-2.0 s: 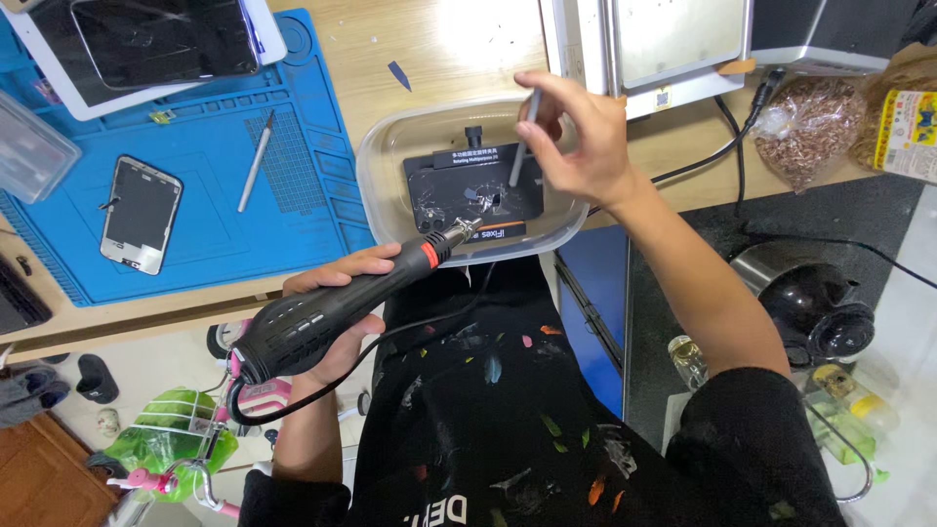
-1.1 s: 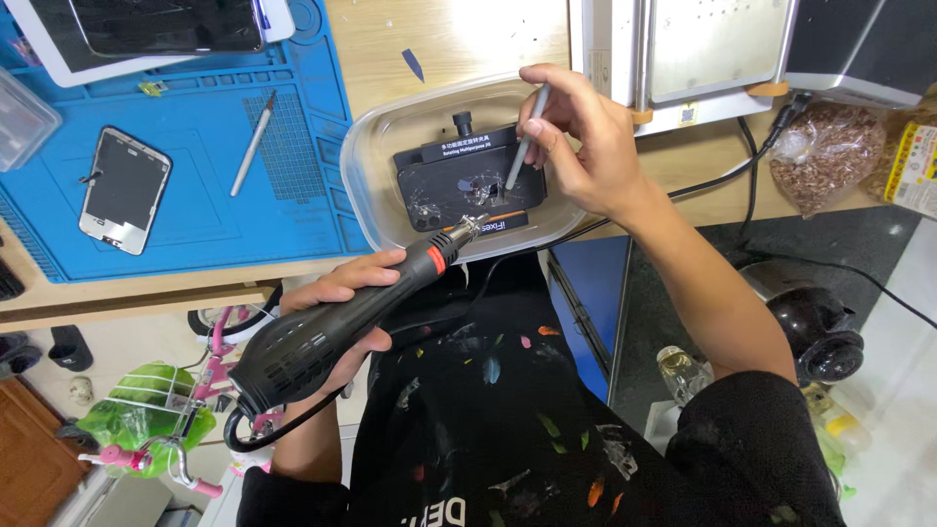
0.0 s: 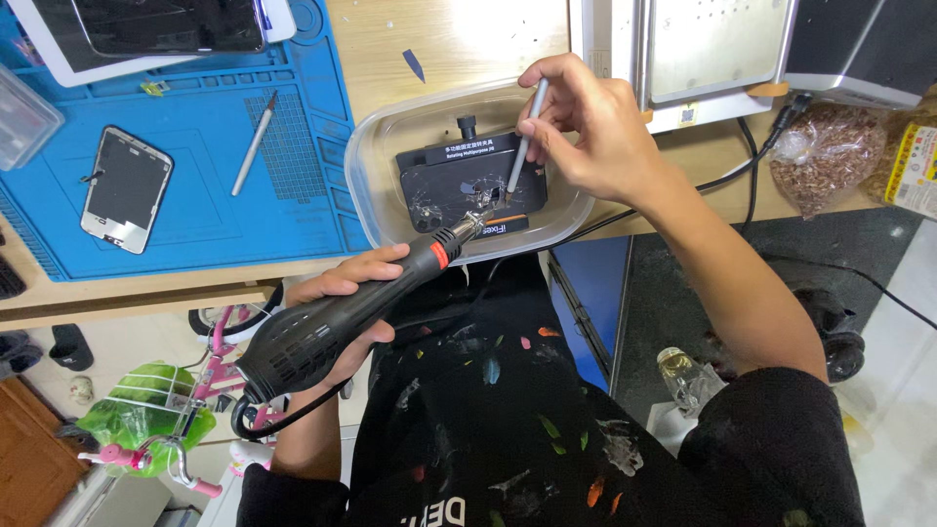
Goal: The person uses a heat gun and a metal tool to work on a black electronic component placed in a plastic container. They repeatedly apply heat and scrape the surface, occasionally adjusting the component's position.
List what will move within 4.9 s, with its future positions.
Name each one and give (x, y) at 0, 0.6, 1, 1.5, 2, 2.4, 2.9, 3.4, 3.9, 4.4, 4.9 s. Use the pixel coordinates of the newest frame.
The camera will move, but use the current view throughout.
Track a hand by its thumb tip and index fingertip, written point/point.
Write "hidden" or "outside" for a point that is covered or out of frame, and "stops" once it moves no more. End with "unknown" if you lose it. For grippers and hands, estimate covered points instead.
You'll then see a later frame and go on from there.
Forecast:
black heat gun: (344, 312) (346, 312) (342, 311) (344, 311) (349, 305) (352, 302) (354, 286) stops
left hand: (393, 337)/(358, 284) (393, 338)/(361, 285) (391, 335)/(357, 286) (388, 336)/(357, 287) (392, 328)/(355, 281) (397, 316)/(353, 280) (387, 301)/(348, 268) (392, 300)/(354, 266) stops
right hand: (526, 120)/(526, 84) (521, 123)/(515, 82) (527, 136)/(516, 92) (515, 124)/(510, 80) (516, 122)/(500, 88) (516, 133)/(523, 79) (534, 113)/(533, 81) (518, 110)/(519, 70) (519, 113)/(521, 67) (522, 130)/(524, 87) (520, 102)/(529, 60)

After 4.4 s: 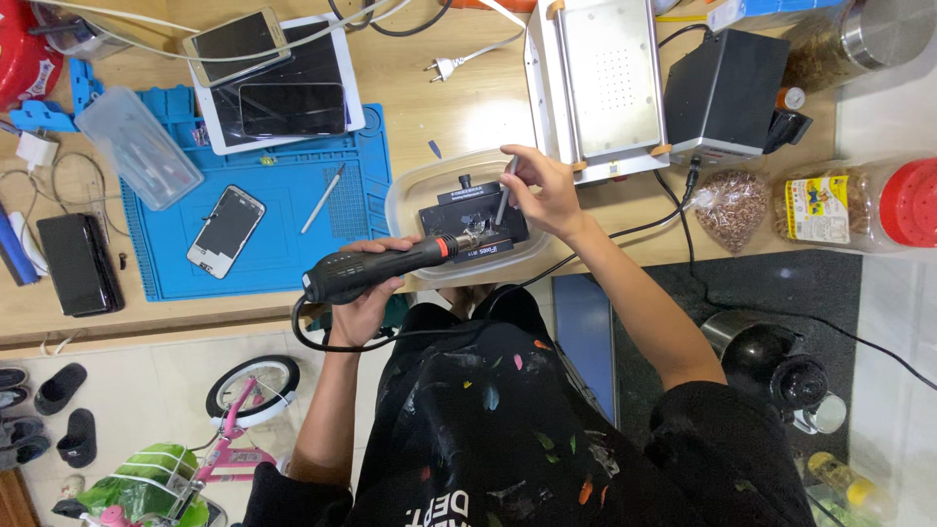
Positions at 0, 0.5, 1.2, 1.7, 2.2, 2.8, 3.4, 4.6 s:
black heat gun: (384, 265) (386, 263) (383, 267) (381, 270) (381, 272) (378, 273) (384, 277) (380, 288)
silver metal scraper tool: (507, 190) (508, 182) (525, 200) (538, 230) (533, 235) (532, 235) (532, 247) (528, 248)
left hand: (405, 278)/(384, 248) (409, 279)/(387, 247) (408, 284)/(386, 252) (403, 283)/(381, 254) (404, 287)/(382, 255) (402, 290)/(379, 257) (408, 295)/(385, 261) (408, 308)/(383, 274)
right hand: (503, 178)/(503, 149) (502, 166)/(507, 142) (522, 182)/(535, 177) (546, 231)/(549, 225) (535, 235)/(543, 231) (544, 231)/(546, 231) (539, 247)/(544, 242) (537, 251)/(539, 247)

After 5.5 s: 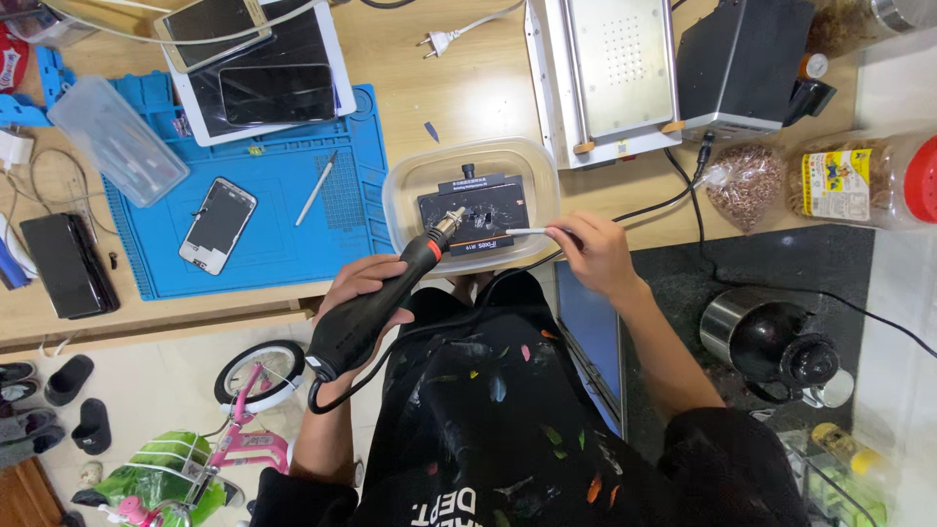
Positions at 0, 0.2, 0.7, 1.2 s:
black heat gun: (378, 300) (378, 299) (371, 300) (342, 299)
silver metal scraper tool: (537, 230) (536, 224) (527, 226) (477, 265)
left hand: (418, 318)/(381, 282) (417, 317)/(379, 284) (409, 316)/(370, 282) (385, 310)/(335, 280)
right hand: (552, 228)/(554, 225) (548, 223)/(550, 220) (540, 222)/(540, 218) (489, 263)/(484, 247)

